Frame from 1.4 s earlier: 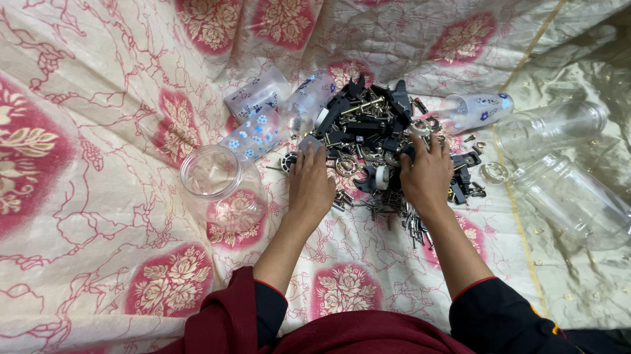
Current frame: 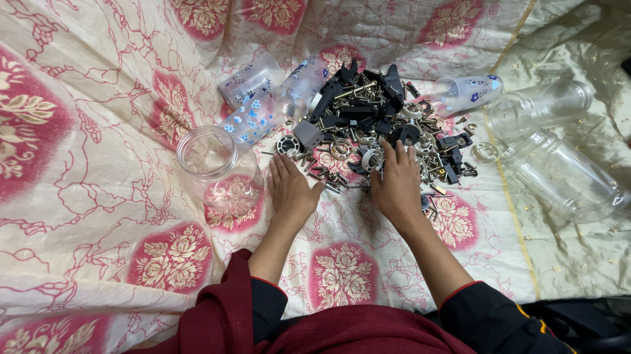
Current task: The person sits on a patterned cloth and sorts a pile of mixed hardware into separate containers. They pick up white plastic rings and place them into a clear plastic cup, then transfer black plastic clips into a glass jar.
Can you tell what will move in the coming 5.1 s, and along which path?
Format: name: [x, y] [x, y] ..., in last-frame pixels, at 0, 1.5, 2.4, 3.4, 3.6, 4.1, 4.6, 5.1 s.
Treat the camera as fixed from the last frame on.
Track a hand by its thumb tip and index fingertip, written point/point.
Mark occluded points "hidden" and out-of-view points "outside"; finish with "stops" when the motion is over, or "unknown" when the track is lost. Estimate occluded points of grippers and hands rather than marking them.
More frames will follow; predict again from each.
thick white plastic ring: [370, 160] [404, 159] stops
left hand: [324, 183]/[280, 153] [297, 188]/[283, 162] [282, 189]/[281, 167] [349, 145]/[340, 147] [358, 88]/[350, 97] [277, 189]/[270, 201] [273, 193]/[261, 215] [283, 125]/[245, 97]
right hand: [374, 171]/[387, 140] [349, 174]/[336, 156] [365, 152]/[368, 136] [374, 164]/[371, 154] [374, 165]/[371, 156] [342, 173]/[338, 167] [334, 183]/[330, 175] [351, 179]/[347, 170]

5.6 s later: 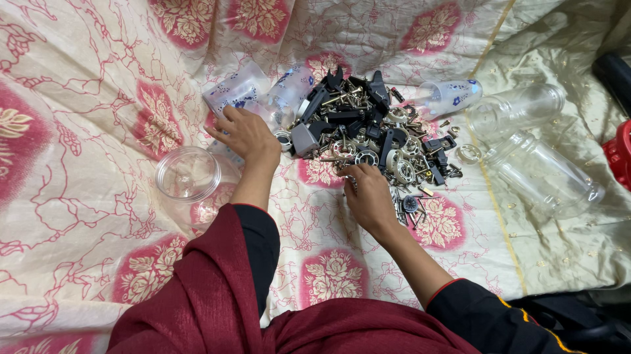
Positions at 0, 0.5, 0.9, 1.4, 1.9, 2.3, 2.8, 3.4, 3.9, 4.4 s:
clear plastic cup with light blue flowers: [225, 146] [292, 122] [299, 170] [270, 180] [254, 184] [260, 181] [279, 189] [265, 191] [264, 185] [259, 182]
white plastic ring: hidden hidden [401, 169] [354, 140] [278, 180] [281, 189] [297, 195] hidden hidden hidden
white spoked plastic ring: [366, 159] [366, 159] [366, 159] [366, 159] [366, 159] [360, 163] [350, 140] [326, 151] [303, 161] [313, 133]
left hand: [253, 129]/[232, 112] [324, 144]/[274, 116] [327, 189]/[284, 158] [308, 196]/[266, 162] [301, 197]/[268, 167] [306, 197]/[265, 163] [314, 208]/[280, 163] [309, 209]/[280, 161] [308, 202]/[273, 164] [306, 198]/[269, 165]
right hand: [347, 180]/[342, 174] [389, 170]/[397, 148] [400, 181]/[406, 169] [353, 158]/[359, 148] [283, 187]/[281, 173] [361, 161]/[359, 144] [353, 138]/[358, 129] [301, 184]/[294, 180] [308, 158]/[309, 149] [320, 129]/[322, 117]

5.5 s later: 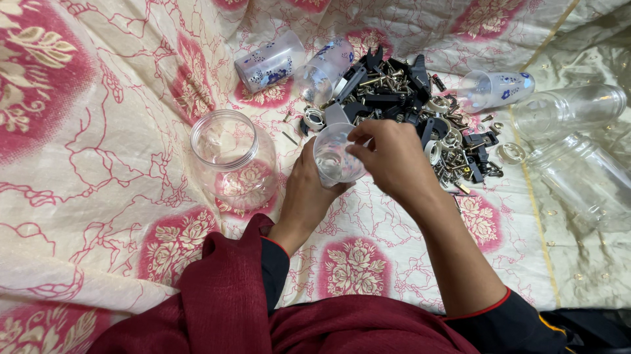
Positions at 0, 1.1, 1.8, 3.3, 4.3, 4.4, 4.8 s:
clear plastic cup with light blue flowers: [338, 154] [335, 148] [336, 148] [328, 147] [346, 151] [341, 150] [329, 149]
cream slotted plastic ring: hidden [377, 138] [398, 122] [328, 153] hidden hidden hidden
thick white plastic ring: [433, 152] [433, 152] [433, 152] [433, 152] [417, 115] [388, 112] [328, 156]
right hand: [348, 149]/[352, 137] [380, 140]/[382, 138] [413, 129]/[401, 132] [331, 148]/[337, 136] [417, 123]/[425, 109] [391, 120]/[395, 104] [338, 150]/[341, 133]

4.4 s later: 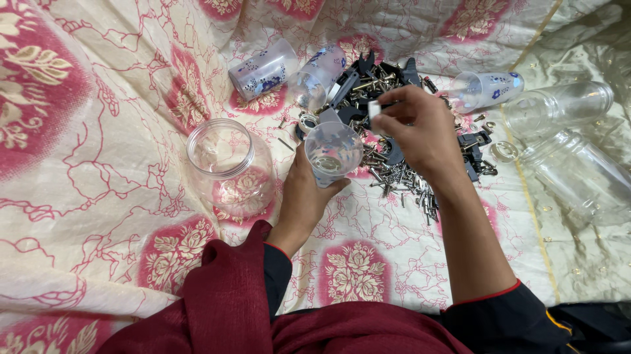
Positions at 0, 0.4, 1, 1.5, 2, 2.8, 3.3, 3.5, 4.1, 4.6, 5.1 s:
thick white plastic ring: [375, 113] [319, 158] [322, 160] [325, 162] hidden hidden hidden hidden hidden hidden hidden
white plastic ring: hidden [440, 140] [444, 141] [448, 126] [331, 165] hidden hidden hidden hidden hidden hidden
white slotted plastic ring: hidden hidden hidden hidden hidden [448, 131] [454, 112] [385, 101] [322, 165] hidden hidden
white plastic cage ring: [308, 124] [308, 124] [308, 124] [308, 124] [308, 124] [308, 124] [308, 124] [308, 124] [308, 124] [303, 124] [344, 91]
left hand: [348, 181]/[313, 139] [342, 179]/[307, 137] [345, 179]/[306, 137] [347, 185]/[311, 140] [349, 186]/[314, 141] [346, 181]/[305, 141] [343, 181]/[304, 138] [344, 181]/[307, 140] [344, 182]/[305, 142] [340, 188]/[301, 144] [340, 186]/[299, 146]
right hand: [379, 121]/[383, 105] [329, 152]/[331, 136] [439, 152]/[447, 139] [445, 127]/[457, 131] [339, 168]/[336, 153] [444, 135]/[440, 124] [453, 107]/[454, 99] [402, 106]/[414, 81] [354, 119]/[351, 109] [323, 162]/[310, 143] [348, 95]/[355, 87]

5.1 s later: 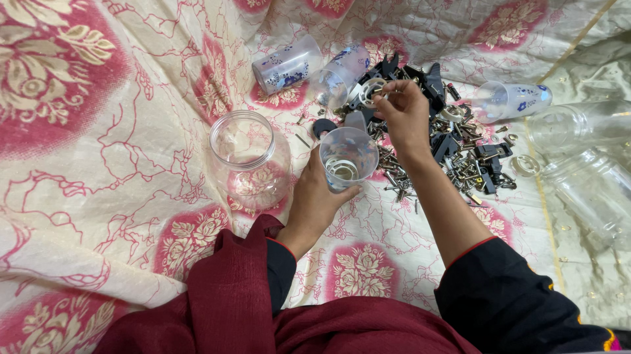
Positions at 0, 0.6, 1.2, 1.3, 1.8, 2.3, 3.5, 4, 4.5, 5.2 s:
clear plastic cup with light blue flowers: [348, 157] [341, 159] [333, 159] [333, 160] [351, 159] [350, 157] [341, 156] [346, 156] stops
white plastic cage ring: [373, 92] [343, 157] [332, 166] [332, 166] [343, 163] [340, 161] hidden hidden hidden hidden
cream plastic ring: [453, 114] [453, 114] [453, 114] [453, 114] [451, 117] [450, 119] [347, 163] [345, 167] hidden hidden
white notched plastic ring: hidden hidden hidden hidden hidden hidden hidden hidden [412, 139] [415, 125]
right hand: [376, 97]/[383, 89] [344, 151]/[352, 144] [333, 157]/[348, 157] [332, 155]/[347, 155] [408, 103]/[409, 102] [450, 129]/[453, 120] [350, 155]/[355, 146] [359, 136]/[360, 131] [406, 146]/[409, 142] [433, 126]/[427, 128]

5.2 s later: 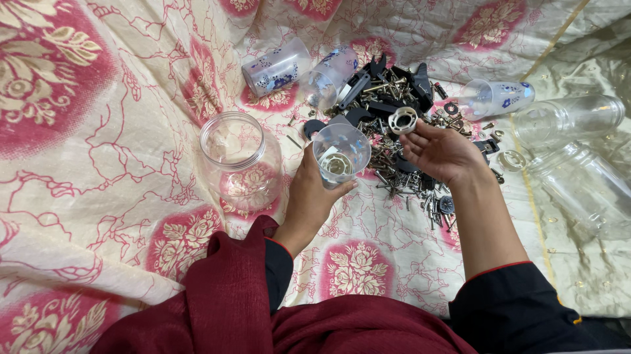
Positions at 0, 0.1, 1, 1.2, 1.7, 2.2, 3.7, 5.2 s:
clear plastic cup with light blue flowers: [340, 153] [340, 154] [333, 154] [339, 155] [339, 154] [338, 152] [338, 151] [329, 159]
white notched plastic ring: [402, 121] [393, 117] [333, 163] [336, 160] hidden hidden hidden hidden
white spoked plastic ring: hidden hidden hidden hidden [411, 144] [408, 145] [333, 162] hidden
translucent white plastic ring: [512, 160] [512, 160] [512, 160] [512, 160] [512, 160] [512, 160] hidden [331, 157]
right hand: [419, 121]/[414, 124] [411, 115]/[405, 121] [359, 138]/[351, 132] [401, 123]/[400, 117] [407, 148]/[416, 146] [426, 142]/[422, 141] [472, 127]/[474, 120] [331, 143]/[327, 139]

